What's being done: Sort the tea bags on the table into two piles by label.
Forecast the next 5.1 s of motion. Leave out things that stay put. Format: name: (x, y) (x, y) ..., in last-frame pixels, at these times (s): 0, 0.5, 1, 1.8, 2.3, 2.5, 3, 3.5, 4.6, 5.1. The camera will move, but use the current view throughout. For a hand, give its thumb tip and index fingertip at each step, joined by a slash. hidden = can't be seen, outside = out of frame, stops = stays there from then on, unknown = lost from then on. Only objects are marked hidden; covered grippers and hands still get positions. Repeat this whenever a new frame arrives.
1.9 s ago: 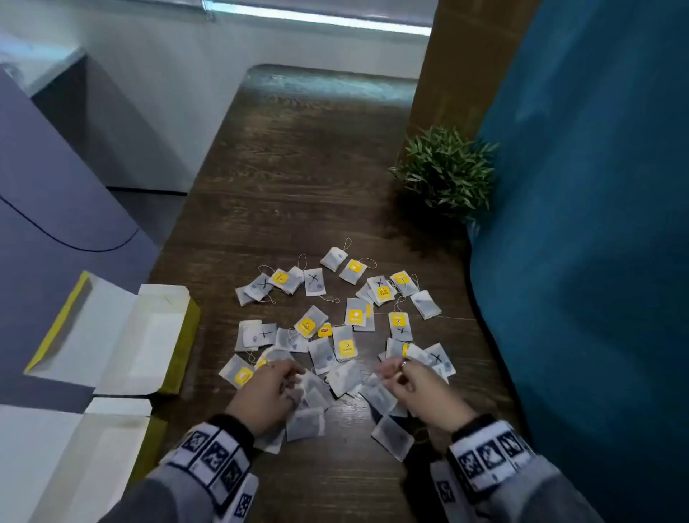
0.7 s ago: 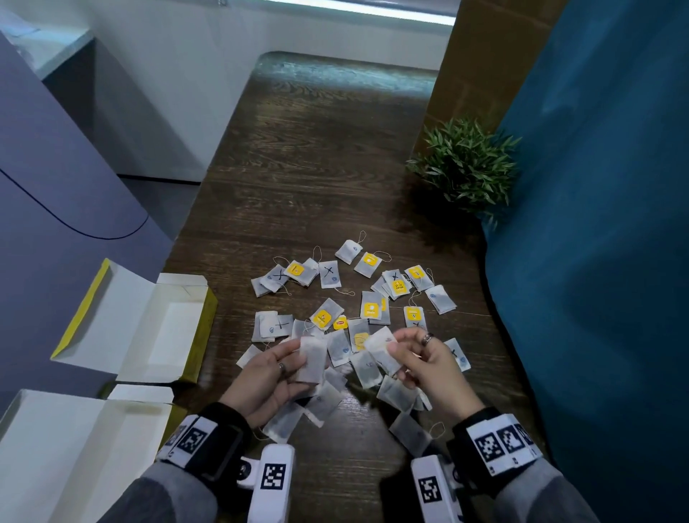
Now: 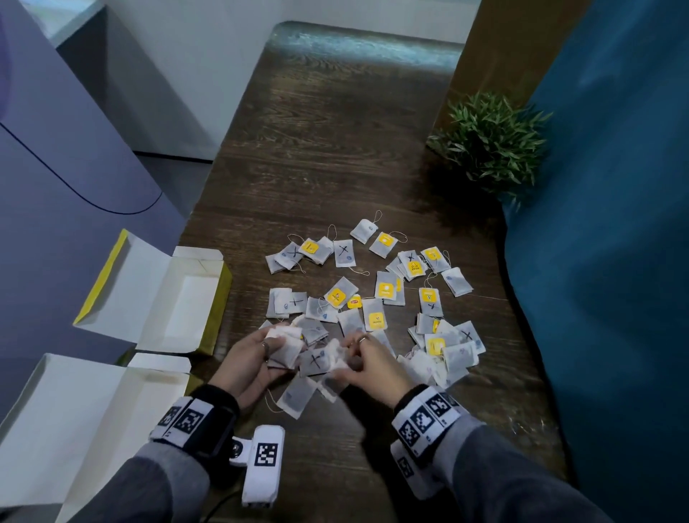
bunch of white tea bags: (284, 347) (283, 354) (307, 327) (299, 331) (285, 325) (299, 325) (345, 332) (362, 325) (343, 276) (396, 232)
left hand: (284, 338)/(296, 325) (283, 343)/(295, 337) (315, 326)/(314, 326) (314, 328)/(308, 325) (292, 298)/(298, 302) (305, 301)/(314, 302) (335, 304)/(361, 309) (346, 279)/(390, 301) (354, 268)/(358, 266) (403, 230)/(407, 223)
right hand: (329, 374)/(339, 351) (380, 368)/(387, 367) (373, 356)/(377, 350) (409, 353)/(418, 339) (350, 333)/(345, 322) (342, 332)/(339, 323) (354, 318)/(358, 303) (363, 299)/(360, 296) (413, 252)/(425, 248) (406, 285)/(401, 278)

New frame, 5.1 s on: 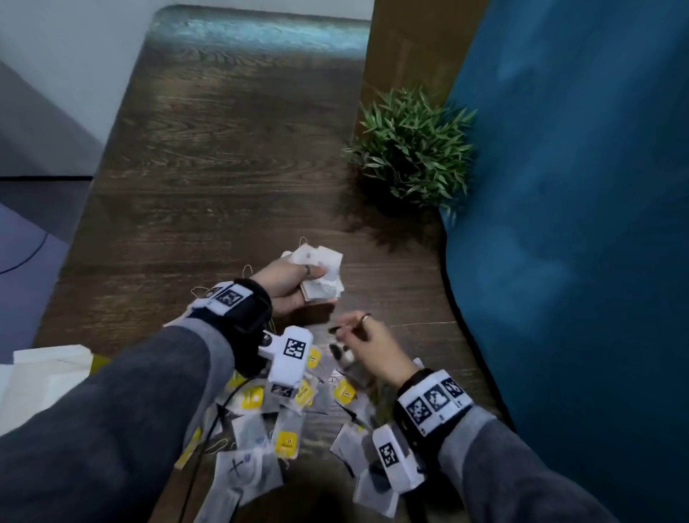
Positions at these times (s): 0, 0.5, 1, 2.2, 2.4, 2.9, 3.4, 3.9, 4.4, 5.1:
white tea bag with string: (286, 267) (286, 267) (291, 263) (286, 330) (285, 344) stops
tea bag with yellow tag: (311, 279) (311, 279) (311, 279) (310, 334) (304, 329) (304, 329) (304, 333) (324, 356) (306, 402) (286, 415)
tea bag marked X: (259, 306) (259, 306) (259, 306) (259, 306) (245, 315) hidden hidden hidden hidden hidden
tea bag with yellow tag: (226, 307) (226, 307) (226, 307) (226, 307) (234, 317) (257, 344) (248, 348) (203, 377) (233, 419) (250, 401)
tea bag marked X: (194, 318) (194, 318) (194, 318) (194, 318) (178, 329) hidden hidden hidden hidden hidden
bunch of white tea bags: (319, 273) (397, 286) (371, 278) (372, 266) (333, 244) (374, 277) (381, 285) stops
left hand: (325, 270)/(330, 262) (404, 253)/(402, 261) (295, 277)/(286, 242) (302, 340)/(315, 317) (254, 318)/(243, 280) (258, 362)/(264, 328) (233, 346)/(243, 320) (210, 350)/(236, 345) (262, 395)/(296, 375) (282, 406)/(289, 396)
right hand: (340, 332)/(332, 326) (406, 292)/(419, 269) (405, 334)/(404, 322) (346, 273)/(348, 254) (331, 261)/(328, 240) (359, 279)/(358, 270) (304, 344)/(311, 328) (314, 364)/(317, 355) (320, 381)/(315, 391) (299, 404)/(297, 373)

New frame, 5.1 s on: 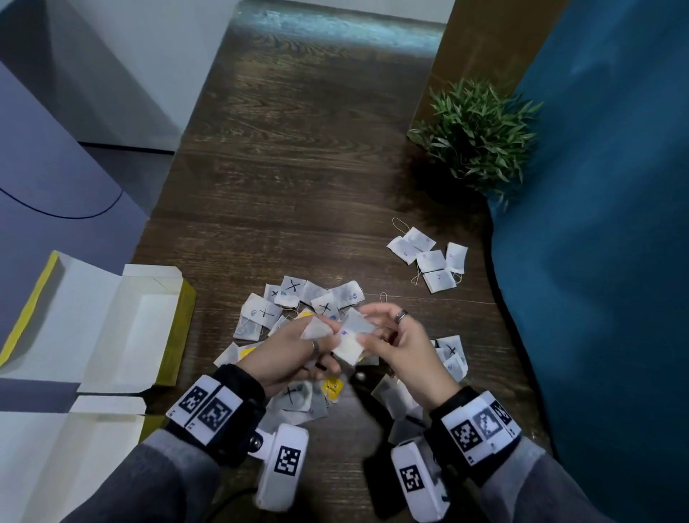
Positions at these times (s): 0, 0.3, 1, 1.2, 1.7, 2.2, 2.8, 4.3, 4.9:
white tea bag with string: (347, 294) (347, 294) (348, 294) (350, 296) (309, 316) hidden hidden hidden hidden
tea bag with yellow tag: (351, 340) (370, 312) hidden hidden hidden hidden hidden hidden hidden
bunch of X-marked tea bags: hidden (278, 288) (271, 270) (265, 288) (270, 332) (258, 303) (244, 284) (258, 315) (255, 312)
left hand: (342, 338)/(346, 333) (275, 287)/(287, 281) (290, 258)/(287, 263) (275, 262)/(284, 268) (288, 303)/(302, 309) (253, 305)/(256, 296) (253, 277)/(258, 269) (274, 308)/(277, 309) (263, 306)/(267, 307)
right hand: (356, 339)/(357, 314) (376, 307)/(371, 284) (347, 282)/(347, 274) (350, 298)/(354, 292) (297, 321)/(304, 316) (332, 304)/(328, 297) (350, 278)/(356, 278) (323, 282)/(318, 290) (349, 292)/(353, 295)

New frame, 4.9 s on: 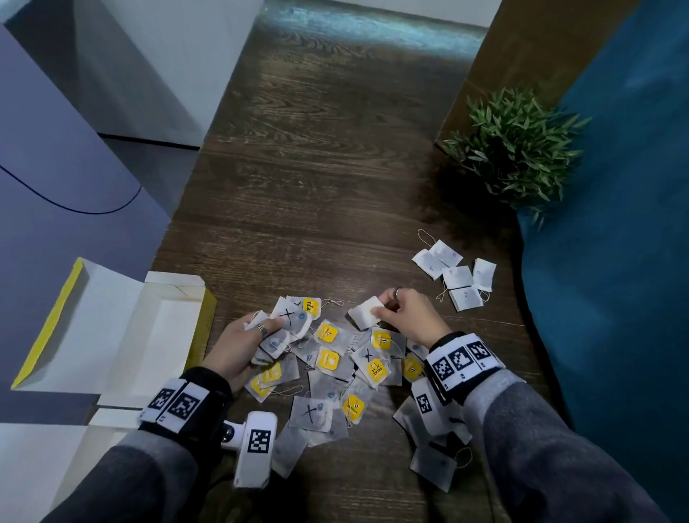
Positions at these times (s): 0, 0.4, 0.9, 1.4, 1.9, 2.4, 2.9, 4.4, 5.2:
tea bag with yellow tag: hidden hidden (409, 301) (474, 278) (478, 276) (483, 284) stops
bunch of X-marked tea bags: (277, 326) (292, 322) (288, 263) (301, 248) stops
X-marked tea bag with yellow tag: (306, 307) (306, 307) (306, 307) (306, 307) (306, 307) (304, 307) (316, 318) (273, 341) (310, 343)
tea bag with yellow tag: hidden hidden (386, 342) (386, 342) (386, 342) (379, 342) (415, 327) hidden hidden
left hand: (286, 320)/(290, 322) (295, 298)/(308, 306) (288, 258)/(293, 249) (286, 241)/(281, 227) (278, 261)/(268, 236) (305, 315)/(299, 297) (330, 341)/(331, 315) (286, 340)/(280, 341) (316, 334)/(325, 326)
right hand: (373, 308)/(377, 311) (315, 308)/(322, 311) (408, 284)/(390, 264) (485, 264)/(494, 267) (451, 276)/(458, 265) (382, 351)/(384, 334) (421, 346)/(419, 349) (398, 341)/(407, 340) (404, 351)/(407, 321)

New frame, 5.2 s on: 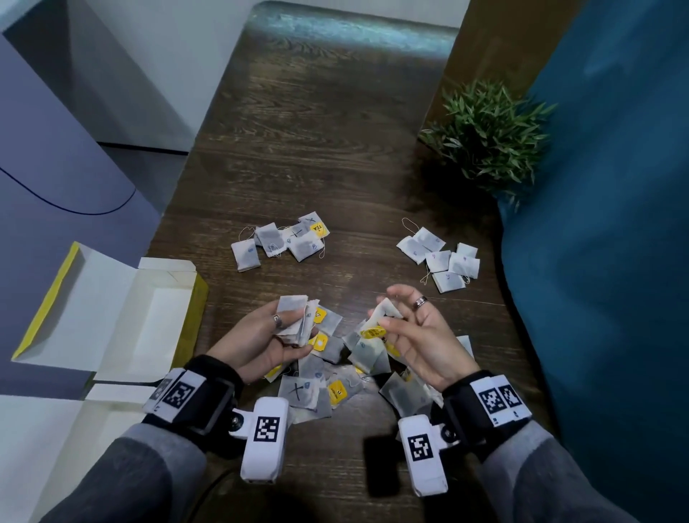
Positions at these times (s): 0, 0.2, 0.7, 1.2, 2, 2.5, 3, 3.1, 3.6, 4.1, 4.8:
X-marked tea bag with yellow tag: (296, 319) (295, 319) (306, 312) (274, 263) (269, 242) stops
tea bag with yellow tag: (380, 320) (384, 309) (377, 288) hidden hidden hidden hidden hidden hidden hidden hidden
tea bag with yellow tag: hidden hidden hidden hidden hidden hidden (390, 357) (380, 352) (329, 350) (333, 319) (425, 258)
white tea bag: hidden hidden hidden hidden hidden (460, 378) (458, 400) (455, 399) (463, 390) (428, 350) (472, 267)
left hand: (302, 311)/(310, 304) (300, 314)/(310, 302) (308, 309)/(320, 297) (277, 265)/(271, 249) (322, 312)/(338, 298) (410, 401)/(416, 388) (379, 347)/(391, 348) (364, 344)/(383, 338) (331, 357)/(340, 342) (325, 280)/(357, 319) (416, 263)/(425, 261)
right hand: (383, 321)/(386, 293) (390, 301)/(393, 289) (379, 299)/(388, 297) (360, 268)/(355, 271) (479, 339)/(469, 333) (455, 380)/(465, 370) (457, 402)/(468, 398) (456, 400)/(464, 397) (465, 395)/(481, 397) (423, 344)/(433, 335) (468, 272)/(470, 254)

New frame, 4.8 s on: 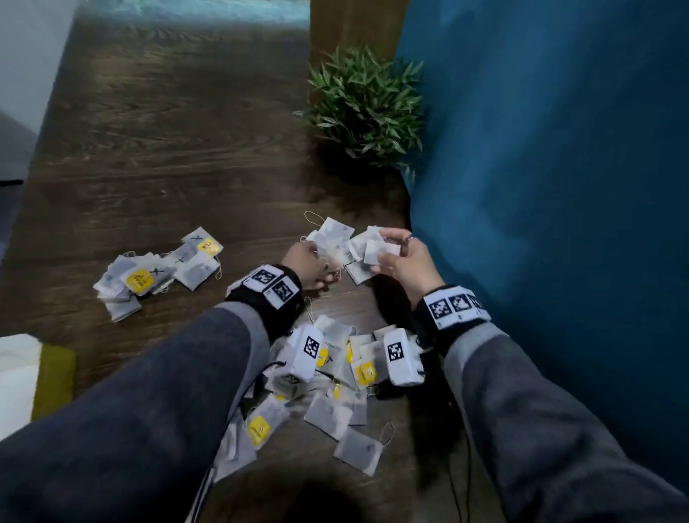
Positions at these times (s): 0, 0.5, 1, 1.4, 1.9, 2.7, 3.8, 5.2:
white tea bag with string: (358, 451) (358, 451) (357, 449) (381, 381) (410, 345) (394, 318) (315, 323) (264, 298)
tea bag with yellow tag: hidden (328, 415) (328, 406) (282, 373) (326, 324) (305, 326) (277, 322) (154, 287)
left hand: (323, 260)/(329, 258) (335, 372)/(349, 355) (331, 408)/(325, 393) (277, 357)/(286, 358) (326, 327)/(334, 307) (292, 315)/(296, 318) (264, 310)/(266, 317) (190, 308)/(202, 309)
right hand: (378, 258)/(375, 238) (370, 361)/(359, 352) (357, 457)/(357, 428) (370, 379)/(375, 372) (411, 337)/(405, 322) (392, 311)/(400, 313) (311, 324)/(315, 323) (263, 291)/(243, 274)

